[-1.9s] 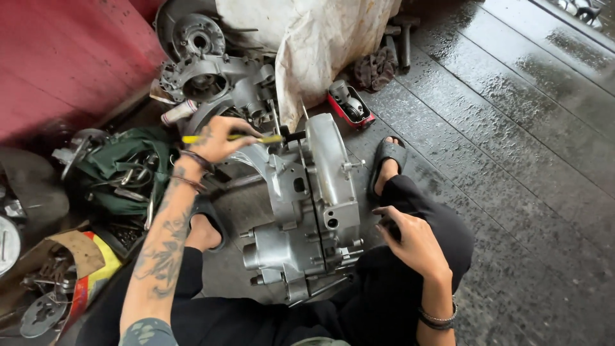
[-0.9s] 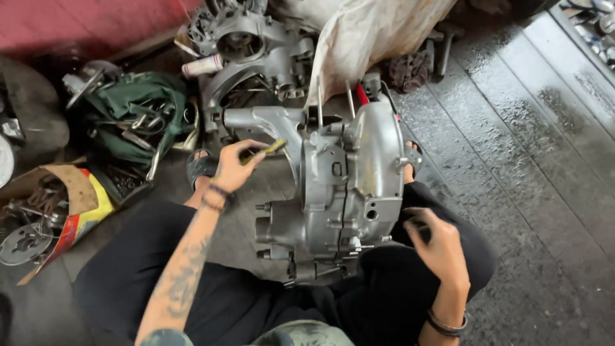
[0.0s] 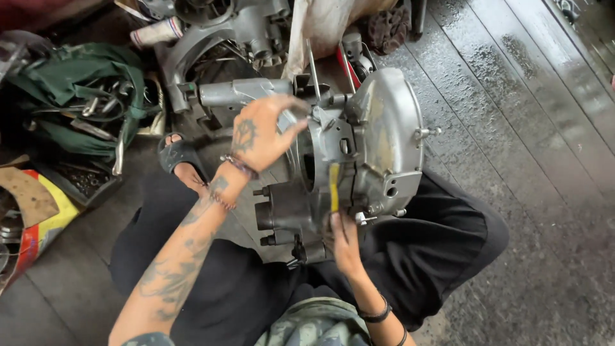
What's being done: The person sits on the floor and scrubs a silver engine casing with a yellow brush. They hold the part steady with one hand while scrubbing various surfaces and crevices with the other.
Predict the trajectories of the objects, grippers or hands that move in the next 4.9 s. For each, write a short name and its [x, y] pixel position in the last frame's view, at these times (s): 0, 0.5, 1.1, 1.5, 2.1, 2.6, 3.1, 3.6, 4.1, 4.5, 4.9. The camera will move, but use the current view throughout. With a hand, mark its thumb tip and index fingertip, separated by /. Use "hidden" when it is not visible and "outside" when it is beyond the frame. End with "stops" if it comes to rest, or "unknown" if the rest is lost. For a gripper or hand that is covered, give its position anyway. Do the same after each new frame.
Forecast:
yellow brush: [334, 200] [326, 215] [333, 220] [347, 215] [361, 206] [353, 203] [361, 213] [349, 224] [336, 221] [334, 222] [341, 209]
left hand: [314, 122]/[303, 109] [324, 110]/[325, 88] [325, 113]/[331, 92] [326, 115]/[331, 101] [325, 116]/[326, 106] [325, 117]/[328, 108] [325, 117]/[327, 100] [326, 116]/[329, 108] [325, 109]/[331, 105] [320, 111]/[320, 88] [324, 114]/[326, 109]
right hand: [334, 216]/[327, 228] [325, 232]/[323, 229] [340, 212]/[324, 218] [357, 202]/[346, 203] [368, 195]/[360, 194] [363, 193]/[358, 189] [369, 197]/[366, 197] [357, 215]/[348, 221] [337, 226]/[326, 243] [334, 227]/[324, 247] [340, 217]/[326, 225]

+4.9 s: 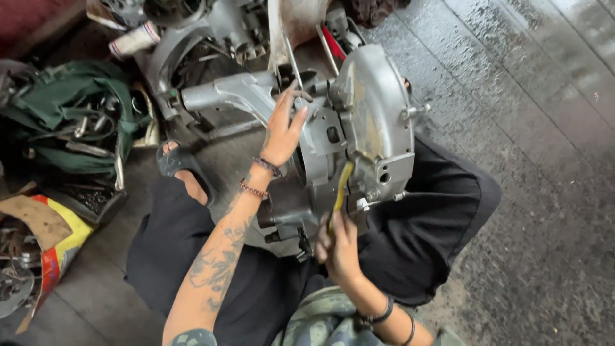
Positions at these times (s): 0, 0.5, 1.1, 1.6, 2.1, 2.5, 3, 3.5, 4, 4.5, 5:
yellow brush: [338, 204] [352, 189] [364, 197] [357, 188] [351, 176] [358, 184] [354, 173] [351, 167] [354, 169] [355, 180] [350, 179]
silver engine casing: [333, 151] [332, 149] [335, 161] [332, 163] [330, 166] stops
left hand: [308, 110]/[310, 103] [330, 91]/[327, 57] [384, 119]/[396, 92] [386, 120]/[397, 92] [379, 123]/[396, 96] stops
right hand: [337, 213]/[325, 222] [352, 213]/[343, 196] [370, 233]/[383, 200] [370, 234]/[366, 197] [361, 209]/[360, 178] [369, 220]/[369, 185] [360, 197]/[357, 187] [360, 194]/[356, 187] [365, 195]/[360, 178] [364, 205]/[359, 189] [363, 208]/[355, 193]

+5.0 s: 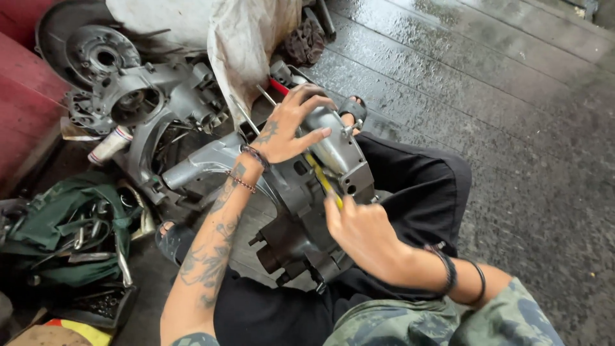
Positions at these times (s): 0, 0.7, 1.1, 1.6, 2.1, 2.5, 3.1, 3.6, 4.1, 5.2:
yellow brush: [327, 186] [326, 181] [333, 196] [331, 205] [330, 206] [330, 207] [329, 207] [325, 207] [340, 228] [331, 220]
right hand: [347, 207]/[336, 197] [346, 203]/[339, 182] [351, 231]/[345, 200] [339, 235]/[338, 217] [334, 235]/[337, 221] [337, 236]/[339, 221] [333, 236]/[336, 222] [329, 235]/[331, 222] [351, 244]/[351, 234] [339, 237]/[333, 236]

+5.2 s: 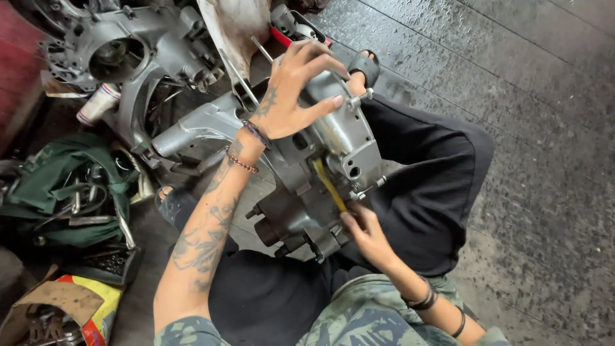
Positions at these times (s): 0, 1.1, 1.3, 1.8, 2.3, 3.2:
yellow brush: [336, 197] [345, 204] [345, 206] [342, 210] [394, 169] [395, 110]
left hand: [341, 106]/[343, 79] [326, 104]/[335, 78] [325, 106]/[332, 80] [324, 99]/[330, 78] [322, 101]/[330, 79] [327, 98]/[335, 76]
right hand: [344, 216]/[338, 213] [349, 216]/[348, 214] [348, 216]/[348, 220] [344, 217]/[346, 231] [409, 172]/[400, 163] [372, 117]/[408, 101]

